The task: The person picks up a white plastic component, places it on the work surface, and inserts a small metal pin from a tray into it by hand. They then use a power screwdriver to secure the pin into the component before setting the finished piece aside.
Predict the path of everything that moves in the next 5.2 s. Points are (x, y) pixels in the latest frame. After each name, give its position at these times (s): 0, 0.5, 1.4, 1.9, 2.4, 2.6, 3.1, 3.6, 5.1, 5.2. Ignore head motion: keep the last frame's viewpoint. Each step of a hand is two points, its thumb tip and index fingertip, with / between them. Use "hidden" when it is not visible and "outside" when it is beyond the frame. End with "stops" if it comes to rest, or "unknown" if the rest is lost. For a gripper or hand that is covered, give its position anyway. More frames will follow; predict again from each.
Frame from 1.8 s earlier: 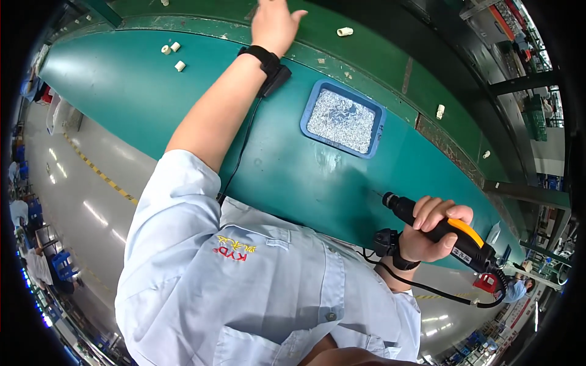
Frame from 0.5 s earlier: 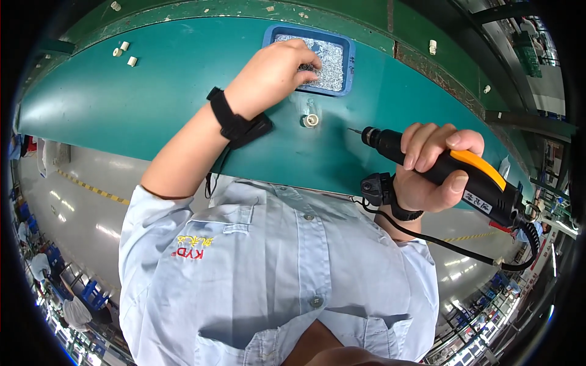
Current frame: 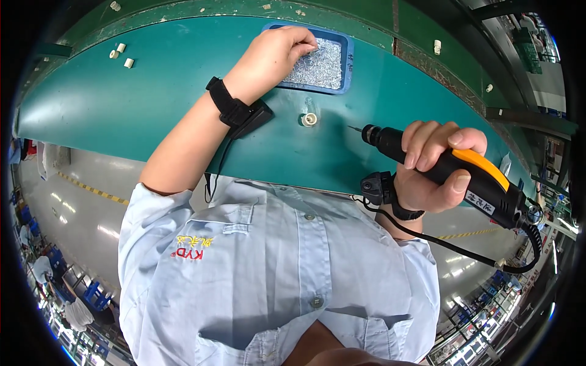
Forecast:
black and orange power screwdriver: (444, 169) (444, 169) (426, 192) (415, 191) (420, 186) (416, 180) (415, 157) (394, 133) (432, 160) (431, 161)
small metal pin: hidden hidden (310, 147) (316, 153) (321, 148) (321, 147) (308, 126) hidden hidden hidden
left hand: (312, 52)/(312, 45) (305, 52)/(309, 45) (303, 148)/(302, 139) (307, 154)/(305, 147) (315, 152)/(311, 142) (314, 152)/(312, 141) (314, 130)/(314, 112) (313, 130)/(313, 118) (304, 51)/(302, 47) (304, 49)/(303, 44)
right hand: (470, 188)/(457, 136) (467, 196)/(458, 131) (462, 253)/(456, 173) (441, 244)/(429, 168) (454, 250)/(446, 166) (445, 245)/(435, 160) (441, 185)/(422, 111) (373, 128)/(375, 86) (462, 187)/(444, 121) (462, 189)/(443, 122)

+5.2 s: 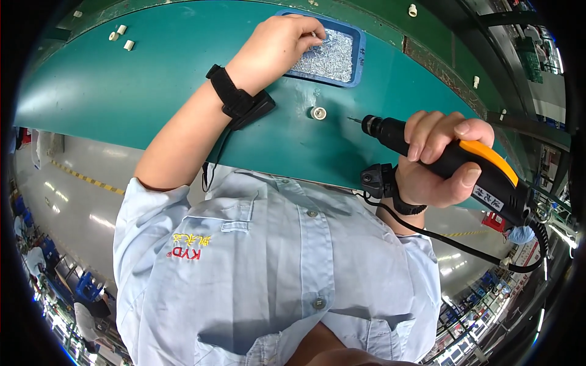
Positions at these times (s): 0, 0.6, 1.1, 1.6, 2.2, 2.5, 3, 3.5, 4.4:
black and orange power screwdriver: (449, 163) (457, 169) (444, 178) (439, 151) (418, 127) (408, 114) (459, 161) (459, 152) (459, 162)
white plastic component: (318, 113) (318, 113) (318, 113) (317, 112) (317, 116) (321, 116) outside outside hidden
white plastic component: hidden hidden hidden hidden hidden hidden hidden outside (314, 102)
small metal pin: hidden hidden (332, 128) (328, 114) hidden hidden hidden hidden hidden
left hand: (318, 40)/(316, 35) (317, 71)/(319, 63) (321, 133)/(323, 125) (317, 123)/(319, 106) (315, 121)/(319, 108) (317, 120)/(319, 108) outside outside (311, 101)/(317, 84)
right hand: (477, 191)/(461, 126) (494, 215)/(488, 129) (485, 235)/(473, 157) (455, 161)/(440, 96) (407, 121)/(392, 83) (387, 105)/(376, 75) (491, 197)/(483, 137) (481, 170)/(469, 128) (479, 182)/(470, 130)

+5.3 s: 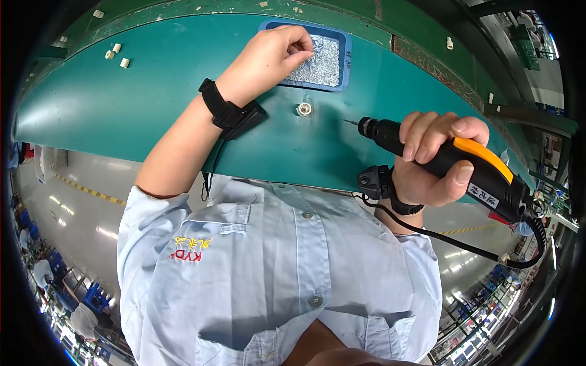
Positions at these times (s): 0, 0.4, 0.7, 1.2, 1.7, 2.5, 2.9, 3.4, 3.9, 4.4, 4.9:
black and orange power screwdriver: (446, 160) (440, 176) (429, 175) (426, 159) (425, 143) (407, 107) (383, 89) (375, 79) (427, 148) (440, 160) (445, 165)
white plastic component: (304, 110) (304, 109) (304, 109) (304, 109) (306, 110) (307, 109) (308, 111) (308, 110) (311, 124) stops
small metal pin: hidden (324, 133) (325, 136) (316, 123) (313, 110) hidden hidden hidden hidden hidden hidden
left hand: (307, 56)/(311, 49) (318, 133)/(316, 125) (317, 140)/(315, 131) (309, 121)/(308, 104) (308, 119)/(308, 106) (310, 117)/(308, 106) (311, 117)/(309, 108) (310, 116)/(309, 108) (312, 122)/(316, 109) (309, 58)/(308, 55) (311, 68)/(312, 64)
right hand: (471, 186)/(462, 124) (476, 235)/(468, 155) (468, 224)/(447, 154) (446, 195)/(432, 123) (454, 181)/(433, 108) (400, 96)/(381, 64) (360, 78)/(356, 55) (346, 68)/(343, 51) (461, 192)/(451, 117) (460, 183)/(454, 129) (480, 201)/(474, 133)

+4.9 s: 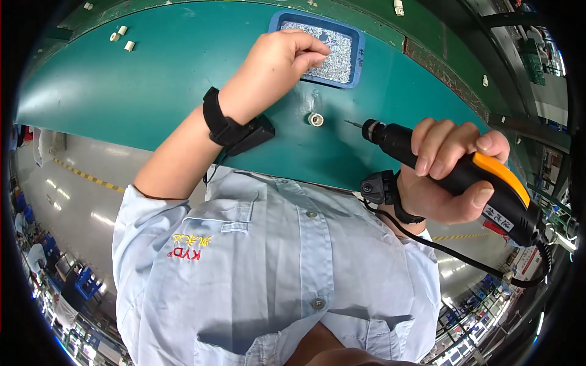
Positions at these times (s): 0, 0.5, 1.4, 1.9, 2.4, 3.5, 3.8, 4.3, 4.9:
black and orange power screwdriver: (455, 174) (445, 183) (425, 144) (402, 132) (411, 124) (451, 148) (453, 154) (456, 172) (455, 161)
white plastic component: (315, 119) (313, 117) (309, 114) (309, 118) (306, 109) outside hidden hidden hidden
white plastic component: hidden hidden hidden hidden hidden (274, 2) (309, 106) stops
small metal pin: (328, 55) (326, 132) (308, 115) hidden hidden hidden hidden hidden hidden
left hand: (319, 62)/(321, 58) (318, 135)/(316, 127) (312, 124)/(313, 106) (309, 126)/(312, 111) (305, 105)/(308, 92) (272, 0)/outside (316, 118)/(318, 105) (314, 63)/(316, 56) (313, 55)/(315, 50)
right hand: (488, 215)/(488, 143) (491, 242)/(477, 159) (426, 146)/(417, 92) (387, 123)/(377, 88) (440, 151)/(421, 89) (467, 153)/(455, 116) (469, 180)/(463, 124) (471, 197)/(467, 142) (475, 196)/(471, 130)

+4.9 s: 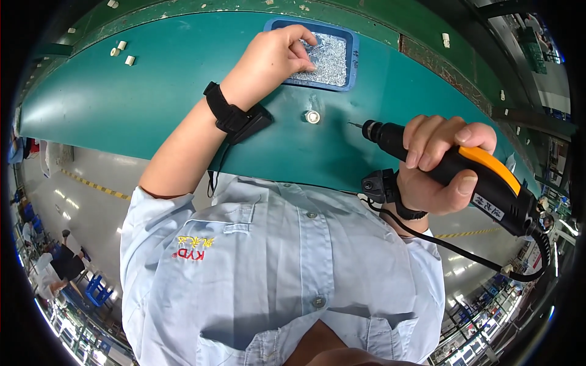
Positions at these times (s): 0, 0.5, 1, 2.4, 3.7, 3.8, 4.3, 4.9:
black and orange power screwdriver: (451, 168) (443, 163) (388, 105) (404, 141) (422, 126) (420, 127) (430, 141) (457, 157)
white plastic component: (312, 117) (312, 117) (312, 117) (312, 117) (324, 117) stops
small metal pin: hidden (304, 93) (280, 113) (317, 130) hidden hidden hidden hidden
left hand: (311, 63)/(312, 58) (296, 90)/(296, 86) (274, 117)/(273, 108) (312, 131)/(306, 124) (329, 126)/(328, 113) (330, 127)/(329, 115) (326, 130)/(331, 116) (315, 60)/(313, 57)
right hand: (470, 204)/(468, 136) (464, 181)/(456, 116) (360, 95)/(353, 65) (446, 176)/(423, 121) (404, 112)/(393, 77) (400, 110)/(390, 78) (430, 133)/(408, 77) (477, 212)/(476, 112)

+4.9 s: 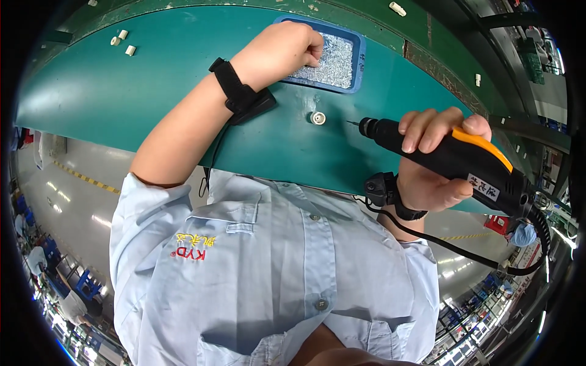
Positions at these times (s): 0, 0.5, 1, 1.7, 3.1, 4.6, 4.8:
black and orange power screwdriver: (449, 157) (452, 151) (450, 191) (440, 176) (465, 171) (445, 171) (444, 173)
white plastic component: (317, 118) (317, 118) (317, 118) (317, 118) (299, 16) hidden hidden
left hand: (313, 60)/(311, 57) (316, 51)/(317, 45) (320, 132)/(324, 124) (327, 125)/(324, 112) (304, 27)/(302, 17) (308, 105)/(313, 90) (316, 65)/(319, 53)
right hand: (467, 210)/(468, 116) (476, 183)/(478, 97) (485, 242)/(487, 179) (455, 210)/(453, 132) (497, 221)/(493, 158) (469, 200)/(462, 145) (467, 202)/(460, 146)

